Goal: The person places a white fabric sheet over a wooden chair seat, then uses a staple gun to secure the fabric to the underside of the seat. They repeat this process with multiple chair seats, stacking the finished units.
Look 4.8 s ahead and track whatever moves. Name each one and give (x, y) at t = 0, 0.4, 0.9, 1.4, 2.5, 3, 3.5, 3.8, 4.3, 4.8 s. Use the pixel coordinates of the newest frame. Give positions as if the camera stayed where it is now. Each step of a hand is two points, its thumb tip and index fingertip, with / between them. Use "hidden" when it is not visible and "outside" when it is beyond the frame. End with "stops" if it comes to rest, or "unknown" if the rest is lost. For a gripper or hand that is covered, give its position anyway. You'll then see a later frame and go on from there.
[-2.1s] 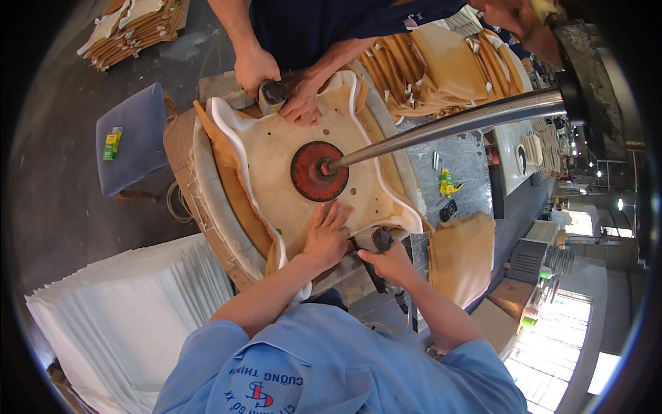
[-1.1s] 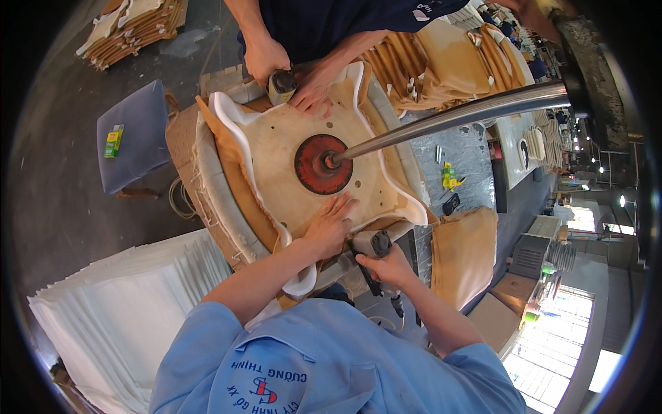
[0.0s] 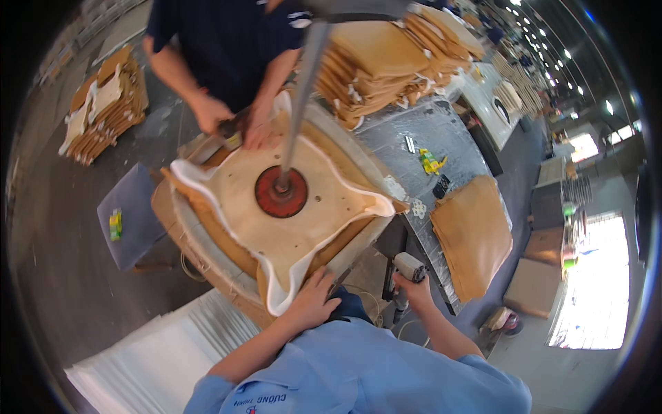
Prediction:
grey pneumatic staple gun: (405, 270) (429, 224) (418, 194) (415, 193) (420, 195) stops
left hand: (341, 299)/(337, 271) (325, 301)/(304, 276) (317, 305)/(294, 275) (318, 309)/(294, 280) (325, 280)/(314, 263) (319, 274)/(310, 262) stops
right hand: (393, 276)/(396, 267) (420, 224)/(423, 223) (415, 191)/(414, 191) (415, 192)/(415, 194) (359, 176)/(363, 157) stops

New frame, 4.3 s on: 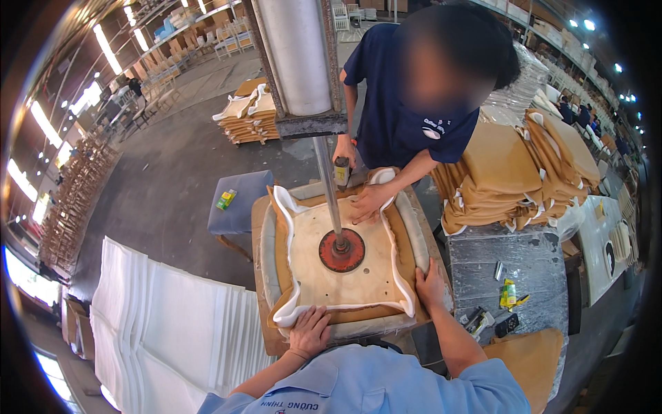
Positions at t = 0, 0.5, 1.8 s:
left hand: (329, 327)/(329, 315) (327, 328)/(328, 315) (353, 342)/(360, 315)
right hand: (418, 269)/(431, 255) (416, 269)/(430, 255) (486, 360)/(488, 355)

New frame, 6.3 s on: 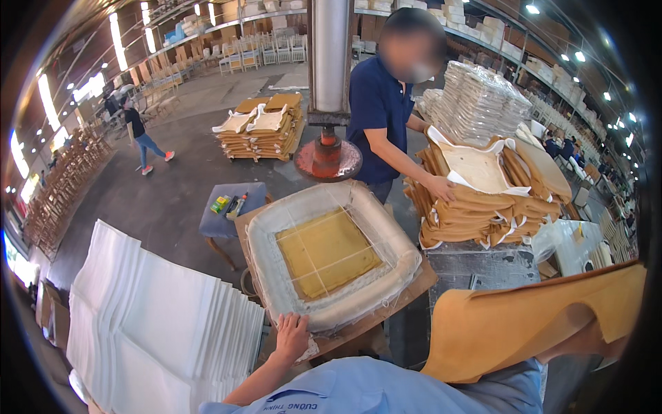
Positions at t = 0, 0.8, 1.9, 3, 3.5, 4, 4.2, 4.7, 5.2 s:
tan leather sheet: hidden (496, 262) (370, 236) (330, 184) (323, 252) (327, 261) stops
left hand: (308, 331)/(308, 314) (393, 358)/(411, 292) (282, 194)/(287, 189) (251, 162)/(250, 163) (248, 288)/(251, 278) (246, 297)/(250, 297) stops

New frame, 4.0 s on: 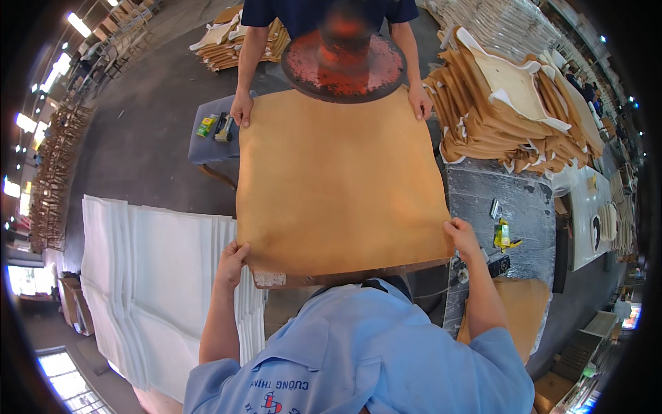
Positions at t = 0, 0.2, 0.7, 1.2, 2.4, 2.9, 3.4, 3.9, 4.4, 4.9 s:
wooden chair seat with white padding: (160, 347) (160, 347) (160, 347) (160, 347) (160, 347) (143, 379) (117, 378) (94, 366) (85, 349) (101, 284)
left hand: (249, 241)/(253, 238) (248, 239)/(252, 237) (249, 239)/(253, 239) (250, 242)/(250, 241) (224, 357)/(200, 353) (217, 360)/(197, 352) (195, 370)/(177, 360) (114, 369)/(107, 367) unknown
right hand: (443, 221)/(441, 226) (443, 222)/(440, 229) (442, 221)/(440, 228) (444, 214)/(441, 221) (373, 243)/(375, 230) (371, 233)/(372, 220) (375, 235)/(376, 223) (381, 250)/(380, 237) (171, 179)/(172, 174) (205, 303)/(194, 276)

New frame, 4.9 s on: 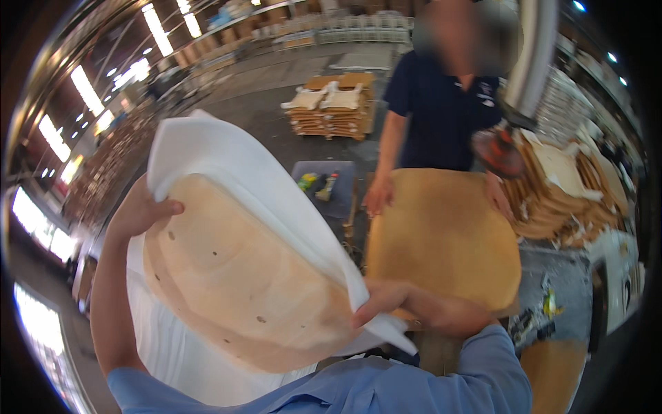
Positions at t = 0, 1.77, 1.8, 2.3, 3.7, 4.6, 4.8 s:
wooden chair seat with white padding: (250, 267) (459, 234) (457, 233) (451, 234) stops
left hand: (180, 214)/(178, 173) (378, 269)/(375, 266) (377, 270)/(374, 265) (380, 279)/(373, 269) (375, 278)/(363, 281) (373, 282)/(364, 279) (380, 280)/(368, 278)
right hand: (351, 320)/(326, 299) (505, 265)/(499, 258) (503, 264)/(498, 259) (495, 274)/(496, 270) (491, 277)/(502, 278) (508, 271)/(506, 275) (507, 271)/(505, 278)

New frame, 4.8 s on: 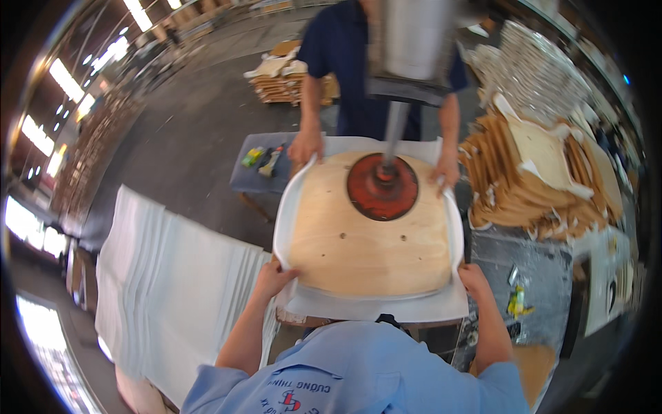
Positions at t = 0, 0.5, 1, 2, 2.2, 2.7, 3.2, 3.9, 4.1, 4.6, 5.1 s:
tan leather sheet: hidden (272, 257) (451, 255) (365, 305) (365, 305) (365, 305) (365, 305) (371, 308) (370, 309) (377, 306) (356, 305)
left hand: (292, 274)/(284, 270) (299, 274)/(283, 276) (265, 265)/(270, 270) (335, 251)/(334, 241) (337, 261)/(338, 242) (329, 268)/(338, 245) (350, 284)/(355, 276) (425, 308)/(430, 313) (421, 303)/(429, 312) (423, 289)/(427, 305) (282, 288)/(274, 284)
right hand: (449, 267)/(447, 274) (453, 265)/(451, 271) (450, 263)/(449, 273) (394, 255)/(397, 246) (388, 257)/(392, 242) (382, 266)/(390, 242) (459, 266)/(460, 260) (433, 298)/(433, 312) (427, 291)/(436, 312) (435, 298)/(437, 312) (445, 293)/(443, 305)

